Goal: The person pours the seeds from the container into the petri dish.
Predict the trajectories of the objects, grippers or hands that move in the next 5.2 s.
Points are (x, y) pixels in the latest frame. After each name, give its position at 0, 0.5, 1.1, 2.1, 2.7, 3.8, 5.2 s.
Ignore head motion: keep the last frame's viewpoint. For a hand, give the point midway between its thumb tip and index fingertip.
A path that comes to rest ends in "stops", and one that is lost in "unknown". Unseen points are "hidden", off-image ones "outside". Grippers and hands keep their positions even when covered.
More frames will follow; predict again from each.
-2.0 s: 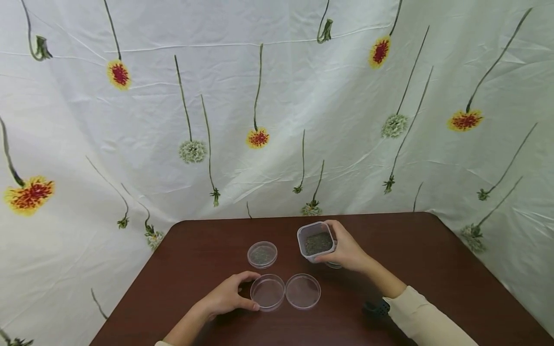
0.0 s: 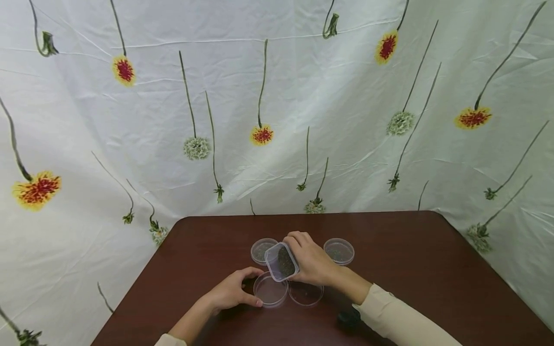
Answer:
right hand: (274, 260) (271, 260) (271, 262) (265, 265) (263, 266) (263, 267) (267, 262)

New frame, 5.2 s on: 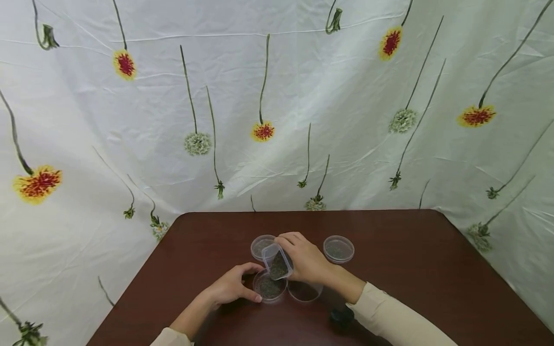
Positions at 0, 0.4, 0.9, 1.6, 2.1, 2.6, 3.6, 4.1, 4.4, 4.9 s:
clear square plastic seed container: (278, 260) (280, 257) (285, 251) (285, 249) (287, 248) (313, 237) (369, 228) (383, 231) (392, 237) (399, 242)
right hand: (267, 259) (270, 255) (273, 252) (273, 247) (274, 244) (301, 232) (355, 225) (369, 228) (379, 234) (386, 238)

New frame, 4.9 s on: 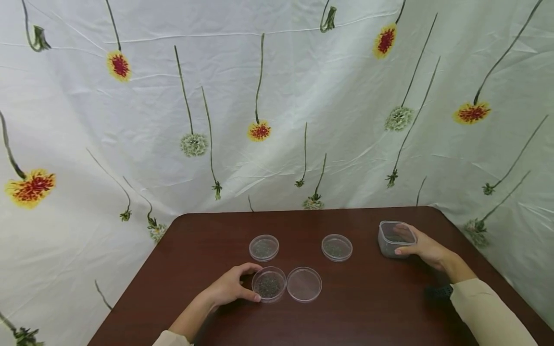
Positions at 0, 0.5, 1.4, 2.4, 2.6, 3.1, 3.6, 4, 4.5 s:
right hand: (383, 236) (384, 236) (392, 216) (348, 221) (338, 227) (320, 244) (303, 268) (297, 279) (293, 282)

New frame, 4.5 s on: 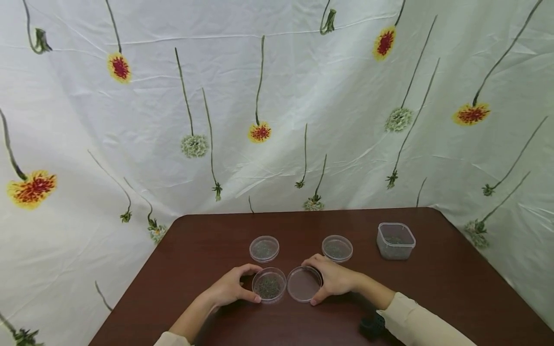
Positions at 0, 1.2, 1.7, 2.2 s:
clear round petri dish lid: (305, 284) (273, 278) (270, 282) (270, 282)
right hand: (294, 282) (260, 275) (257, 278) (262, 279)

